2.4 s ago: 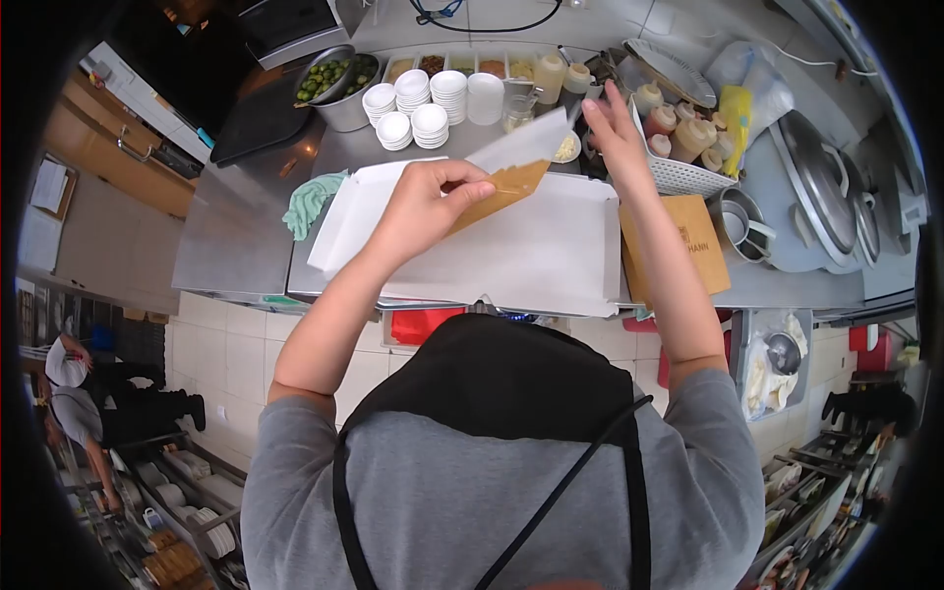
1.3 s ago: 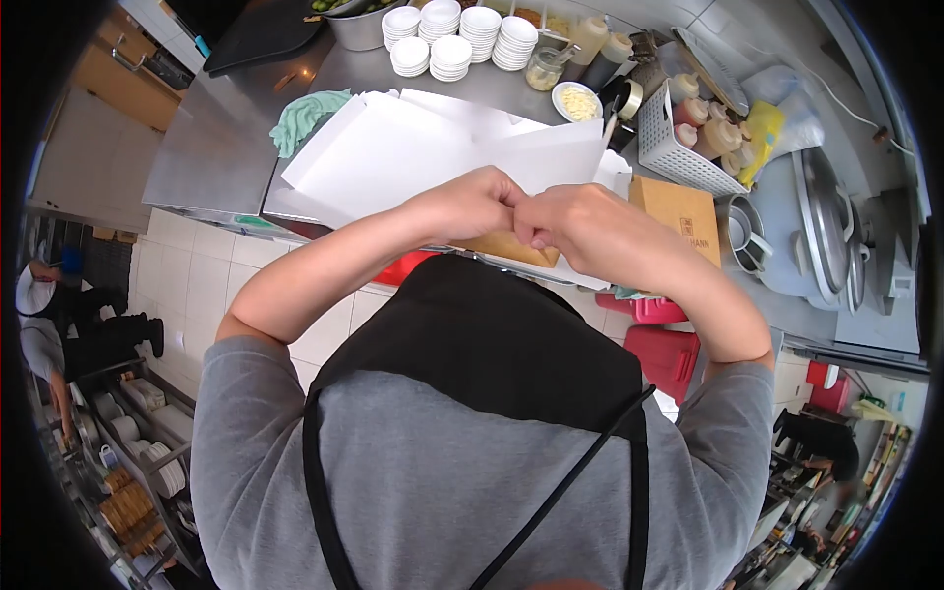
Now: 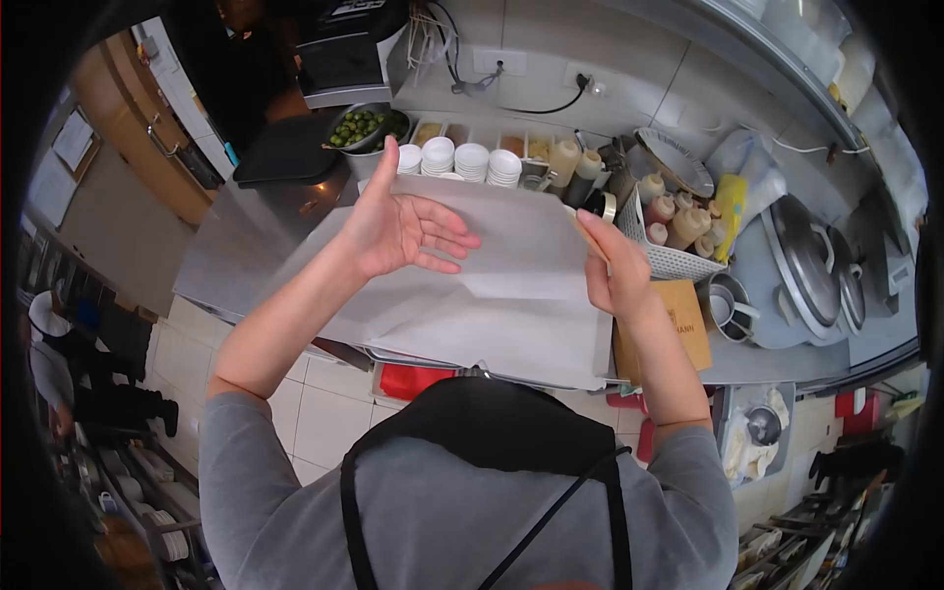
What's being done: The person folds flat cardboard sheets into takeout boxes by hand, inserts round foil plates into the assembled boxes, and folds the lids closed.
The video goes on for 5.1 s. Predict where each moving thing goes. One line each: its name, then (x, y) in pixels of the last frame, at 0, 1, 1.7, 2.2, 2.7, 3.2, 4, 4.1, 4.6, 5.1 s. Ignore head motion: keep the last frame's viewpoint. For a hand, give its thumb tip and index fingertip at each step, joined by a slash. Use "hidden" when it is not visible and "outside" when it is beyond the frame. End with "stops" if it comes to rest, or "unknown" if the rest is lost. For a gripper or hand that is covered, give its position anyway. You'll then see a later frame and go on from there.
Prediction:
brown and white cardboard takeout box: (487, 265) (384, 185) (367, 192) (359, 196) (311, 158) (473, 117) (452, 154) (451, 158) (438, 163) (393, 164)
left hand: (387, 139)/(463, 226) (453, 181)/(466, 178) (464, 193)/(466, 195) (451, 191)/(460, 194) (457, 207)/(447, 221) (500, 265)/(502, 221) (472, 58)/(482, 63) (470, 65)/(480, 69) (468, 87)/(482, 99) (431, 87)/(437, 100)
right hand: (595, 244)/(587, 206) (529, 273)/(518, 245) (507, 257)/(507, 239) (495, 254)/(502, 241) (477, 264)/(493, 221) (557, 82)/(560, 73) (604, 130)/(593, 87) (592, 153)/(583, 121) (549, 179)/(553, 152) (505, 210)/(510, 180)

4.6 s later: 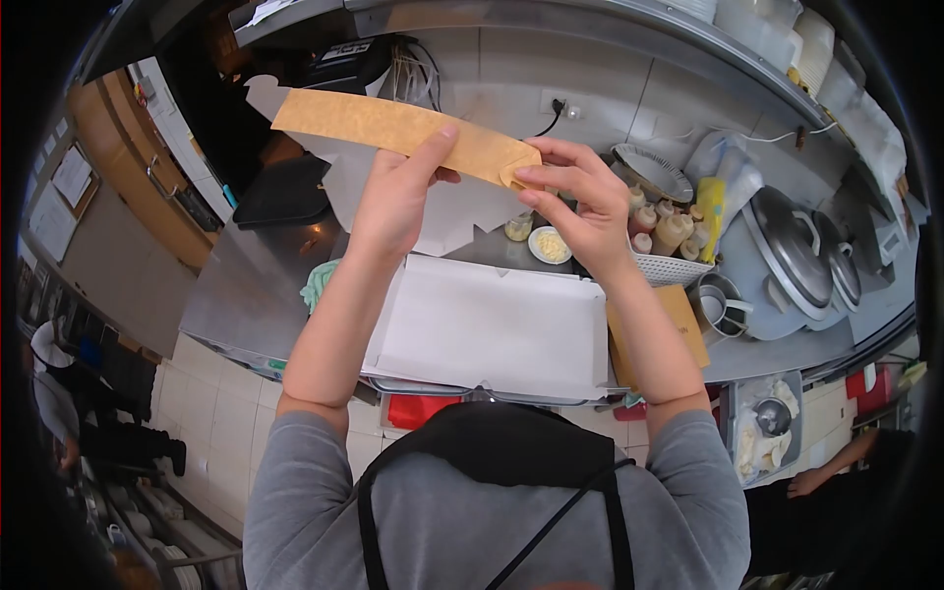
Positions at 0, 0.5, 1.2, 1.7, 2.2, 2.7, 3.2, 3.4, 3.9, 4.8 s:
brown and white cardboard takeout box: (428, 192) (390, 194) (413, 362) (424, 386) (408, 387) (396, 384) (397, 375) stops
left hand: (448, 125)/(461, 134) (418, 128)/(423, 138) (434, 337)/(425, 344) (432, 384)/(431, 403) (434, 398)/(432, 420) (421, 407)/(428, 422) (415, 397)/(421, 412) (413, 398)/(420, 414) (417, 400)/(427, 407) (431, 407)/(441, 416)
right hand: (523, 197)/(523, 173) (487, 227)/(489, 201) (477, 352)/(475, 323) (505, 383)/(489, 379) (476, 386)/(457, 392) (464, 400)/(445, 401) (467, 384)/(447, 392) (470, 384)/(450, 392) (462, 385)/(449, 393) (466, 403)/(446, 416)

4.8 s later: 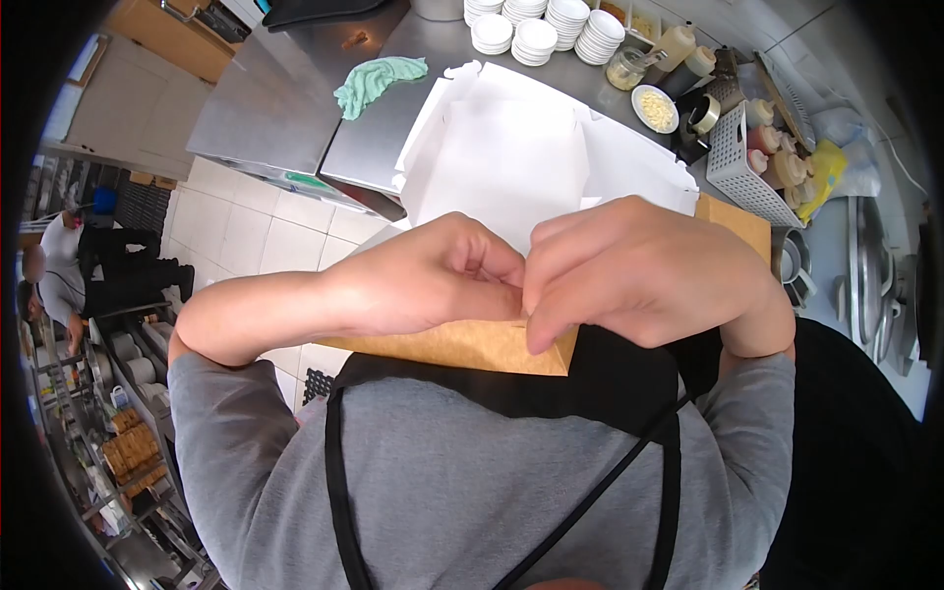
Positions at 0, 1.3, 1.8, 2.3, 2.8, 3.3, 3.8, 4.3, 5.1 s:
brown and white cardboard takeout box: (487, 243) (451, 115) (477, 135) (483, 135) (483, 137) (472, 137) (489, 112) (542, 166) (547, 195)
round foil plate: (785, 100) hidden (787, 85) (779, 88) (790, 65) (549, 102) (525, 179) (539, 199) hidden
left hand: (529, 308)/(534, 320) (360, 83)/(361, 87) (401, 134)/(405, 136) (411, 133)/(415, 136) (412, 138)/(407, 139) (403, 126)/(407, 124) (422, 107)/(416, 95) (475, 124)/(476, 118) (494, 151)/(486, 126)
right hand: (590, 321)/(559, 340) (526, 101)/(520, 89) (776, 69)/(780, 76) (769, 79)/(772, 87) (798, 75)/(797, 66) (556, 178)/(546, 167) (571, 70)/(580, 60) (617, 153)/(619, 150) (598, 172)/(601, 156)

